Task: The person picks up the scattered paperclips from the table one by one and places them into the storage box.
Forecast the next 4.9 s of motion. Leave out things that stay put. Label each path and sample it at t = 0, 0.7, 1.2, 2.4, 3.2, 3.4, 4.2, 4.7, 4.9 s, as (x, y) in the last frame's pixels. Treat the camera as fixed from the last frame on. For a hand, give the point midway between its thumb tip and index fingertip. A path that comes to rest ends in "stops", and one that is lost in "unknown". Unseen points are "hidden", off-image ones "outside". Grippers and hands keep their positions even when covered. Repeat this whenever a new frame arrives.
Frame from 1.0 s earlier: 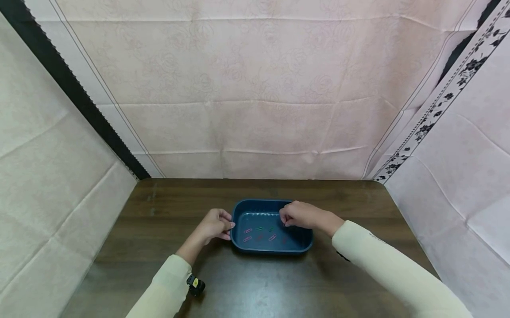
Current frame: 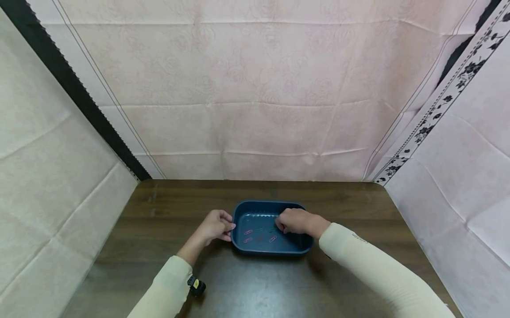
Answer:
right hand: (282, 232) (281, 233) (281, 224) (311, 212) (330, 221) stops

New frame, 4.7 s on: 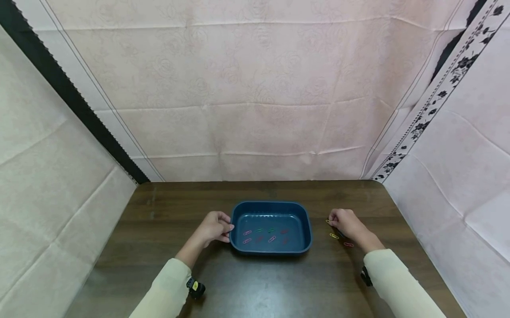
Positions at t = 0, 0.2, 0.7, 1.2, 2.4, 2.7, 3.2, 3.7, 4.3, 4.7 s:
yellow paperclip: (328, 222) (328, 222) (328, 222) (328, 222) (311, 208) (301, 207) (283, 211) (268, 215) (255, 220) (250, 223)
right hand: (328, 223) (328, 223) (328, 223) (328, 224) (311, 209) (300, 208) (282, 211) (268, 216) (254, 221) (249, 224)

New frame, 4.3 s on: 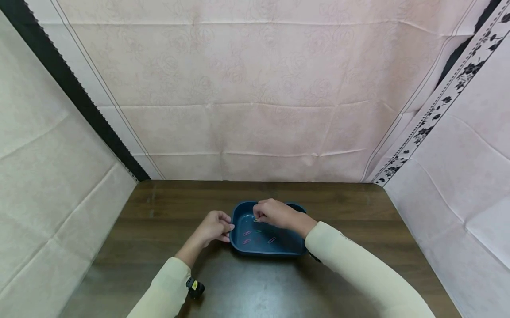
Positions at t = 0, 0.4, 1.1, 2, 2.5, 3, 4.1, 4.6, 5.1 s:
right hand: (255, 221) (249, 224) (248, 225) (246, 227) (245, 228) (246, 226) (265, 223) (287, 217) (311, 214)

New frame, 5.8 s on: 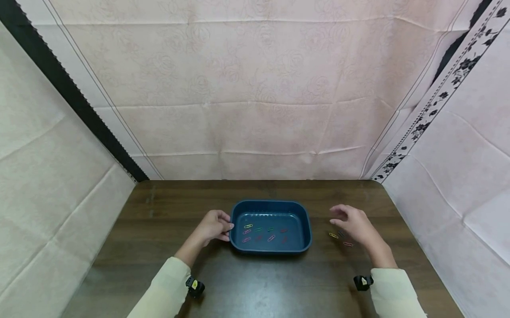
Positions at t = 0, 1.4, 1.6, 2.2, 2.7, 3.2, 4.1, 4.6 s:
blue paperclip: (339, 231) (340, 231) (340, 231) (340, 231) (340, 232) (336, 227) (318, 211) (304, 207)
right hand: (329, 216) (340, 233) (340, 233) (339, 233) (339, 233) (336, 225) (317, 212) (302, 207)

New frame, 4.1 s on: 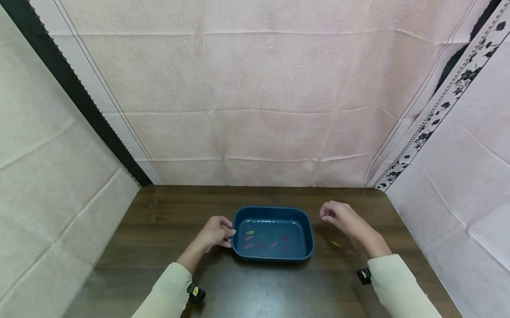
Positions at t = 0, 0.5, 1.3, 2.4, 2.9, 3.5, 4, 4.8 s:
blue paperclip: (321, 217) (306, 213) (287, 213) (265, 221) (260, 228) (260, 230) stops
right hand: (320, 218) (305, 213) (285, 213) (263, 221) (258, 228) (258, 230) stops

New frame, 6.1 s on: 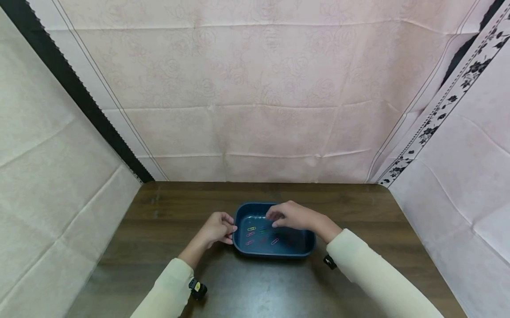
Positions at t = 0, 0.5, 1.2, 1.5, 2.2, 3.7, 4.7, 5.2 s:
right hand: (268, 223) (275, 219) (292, 216) (306, 211) (324, 220) (335, 239) stops

